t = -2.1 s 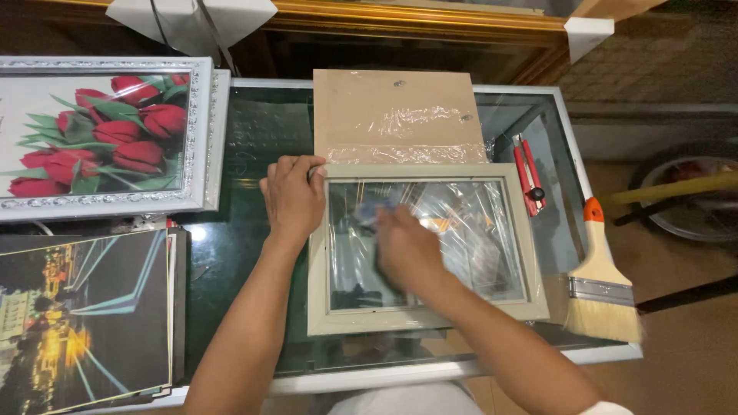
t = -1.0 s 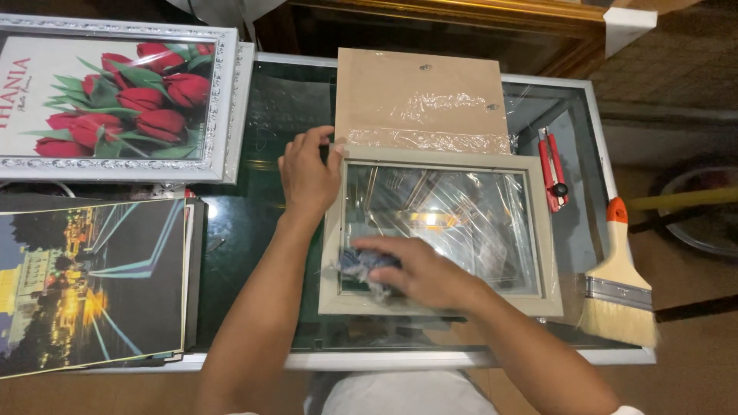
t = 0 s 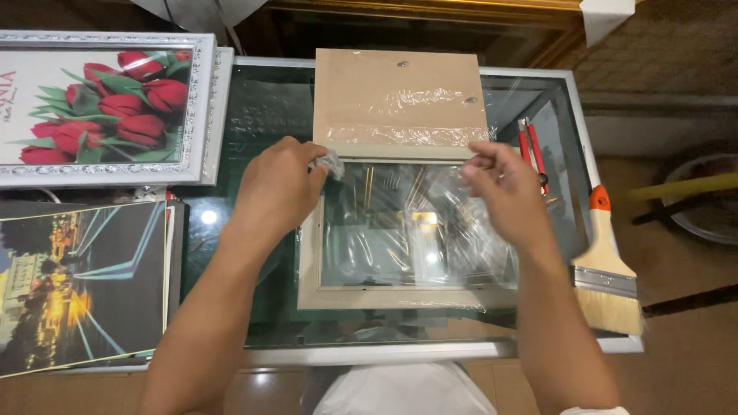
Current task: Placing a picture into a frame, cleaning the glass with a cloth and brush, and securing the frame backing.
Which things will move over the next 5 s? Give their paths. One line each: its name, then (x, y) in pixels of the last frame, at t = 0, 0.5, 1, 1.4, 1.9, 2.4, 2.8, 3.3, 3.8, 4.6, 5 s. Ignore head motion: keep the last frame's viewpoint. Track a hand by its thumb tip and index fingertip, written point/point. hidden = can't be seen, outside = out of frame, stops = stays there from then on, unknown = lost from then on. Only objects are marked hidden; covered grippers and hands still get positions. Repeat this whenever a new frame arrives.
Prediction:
small blue-grey cloth: (329, 165) (352, 158) (477, 164) (505, 202) (370, 268) (508, 241) (398, 224) (363, 224) (341, 179) hidden hidden
left hand: (318, 171)/(323, 158) (352, 183)/(352, 178) (478, 190)/(473, 189) (495, 218)/(491, 218) (348, 266)/(359, 272) (486, 245)/(501, 235) (371, 223)/(392, 207) (362, 223)/(360, 212) (346, 192)/(335, 176) (358, 191)/(354, 184) (430, 192)/(432, 187)
right hand: (465, 170)/(471, 144) (508, 173)/(512, 152) (509, 177)/(507, 156) (513, 175)/(509, 156) (516, 174)/(510, 155) (512, 177)/(506, 158) (515, 175)/(510, 156) (515, 175)/(510, 154) (513, 178)/(507, 156) stops

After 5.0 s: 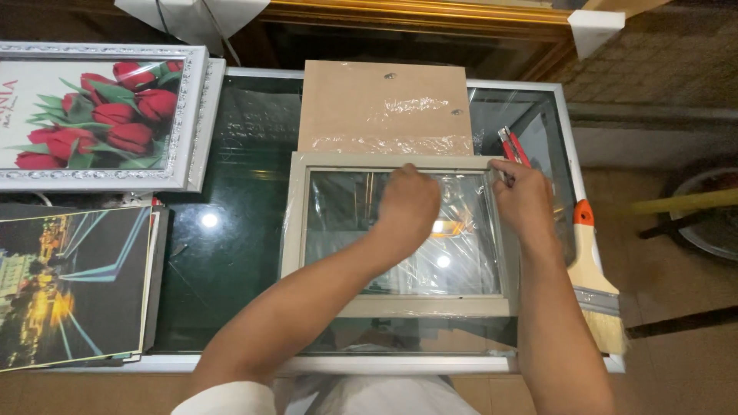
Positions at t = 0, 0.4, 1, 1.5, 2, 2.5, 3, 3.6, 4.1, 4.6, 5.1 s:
small blue-grey cloth: hidden hidden hidden (438, 182) (432, 198) (409, 203) (402, 208) (384, 187) (351, 182) (336, 206) (395, 239)
left hand: (415, 201)/(416, 195) (488, 193)/(484, 191) (450, 181)/(455, 174) (424, 181)/(432, 173) (420, 197)/(428, 192) (394, 191)/(405, 191) (391, 211)/(400, 203) (370, 190)/(383, 178) (337, 189)/(347, 175) (321, 211)/(331, 202) (443, 186)/(445, 182)

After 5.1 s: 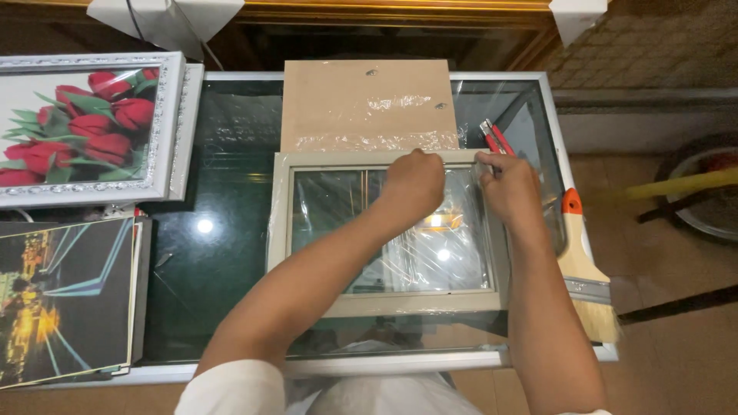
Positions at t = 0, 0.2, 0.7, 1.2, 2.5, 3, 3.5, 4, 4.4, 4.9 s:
small blue-grey cloth: (378, 236) (403, 249) (469, 282) (408, 195) (423, 182) (307, 218) (371, 218) (464, 222) (306, 251) (331, 246)
left hand: (426, 181)/(428, 177) (470, 171)/(469, 173) (460, 287)/(469, 284) (418, 203)/(409, 175) (300, 165)/(294, 155) (290, 159)/(297, 158) stops
right hand: (487, 180)/(478, 160) (485, 180)/(477, 159) (489, 178)/(480, 158) (417, 199)/(410, 173) (425, 194)/(431, 179) (322, 235)/(312, 220) (366, 234)/(370, 213) (459, 238)/(468, 218) (316, 270)/(302, 254) (334, 264)/(327, 243)

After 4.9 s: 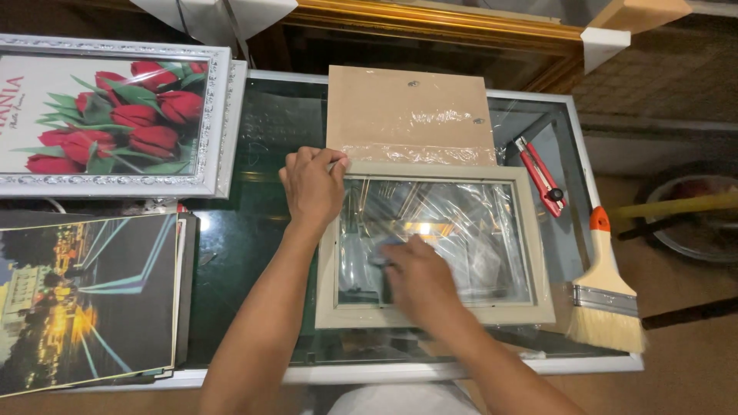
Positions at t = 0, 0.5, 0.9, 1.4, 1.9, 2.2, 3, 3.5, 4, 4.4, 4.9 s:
small blue-grey cloth: (384, 255) (500, 217) (354, 182) (488, 279) (346, 249) (496, 222) (486, 194) (350, 222) (355, 186) (471, 192) (495, 262)
right hand: (387, 273)/(379, 251) (494, 230)/(504, 208) (357, 201)/(347, 191) (508, 300)/(483, 293) (345, 273)/(346, 263) (494, 237)/(491, 226) (483, 218)/(488, 200) (360, 238)/(351, 235) (360, 204)/(352, 193) (479, 207)/(464, 193) (512, 291)/(488, 258)

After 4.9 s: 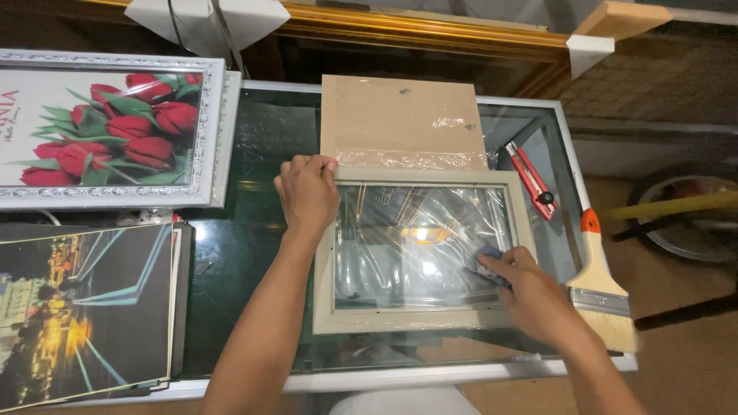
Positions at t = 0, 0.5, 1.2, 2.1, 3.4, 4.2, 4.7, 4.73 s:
small blue-grey cloth: (490, 264) (376, 239) (367, 236) (465, 207) (378, 254) (452, 217) (350, 194) (348, 192)
left hand: (330, 168)/(333, 169) (341, 174)/(335, 170) (343, 177)/(338, 172) (339, 177)/(335, 172) (336, 174)/(331, 171) (336, 175)/(332, 173) (327, 167)/(331, 172) (327, 167)/(332, 172)
right hand: (508, 292)/(484, 261) (389, 261)/(372, 235) (378, 256)/(361, 234) (480, 220)/(467, 199) (388, 278)/(372, 250) (455, 230)/(455, 213) (362, 212)/(346, 194) (360, 211)/(344, 194)

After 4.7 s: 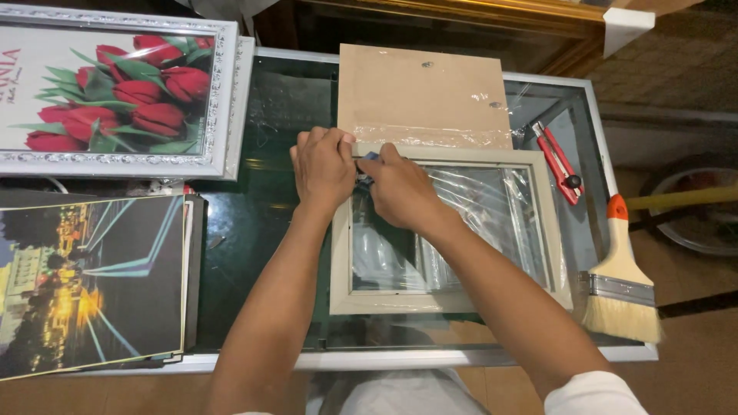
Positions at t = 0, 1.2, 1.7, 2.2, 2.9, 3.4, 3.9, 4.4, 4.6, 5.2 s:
small blue-grey cloth: (368, 166) (517, 182) (522, 277) (378, 261) (366, 246) (433, 229) (523, 224) (427, 212) (514, 197) (492, 190)
right hand: (380, 187)/(362, 168) (523, 195)/(510, 179) (553, 296)/(515, 277) (395, 278)/(375, 271) (368, 263)/(362, 256) (434, 243)/(435, 225) (525, 232)/(526, 217) (435, 221)/(431, 205) (516, 207)/(520, 195) (498, 201)/(498, 186)

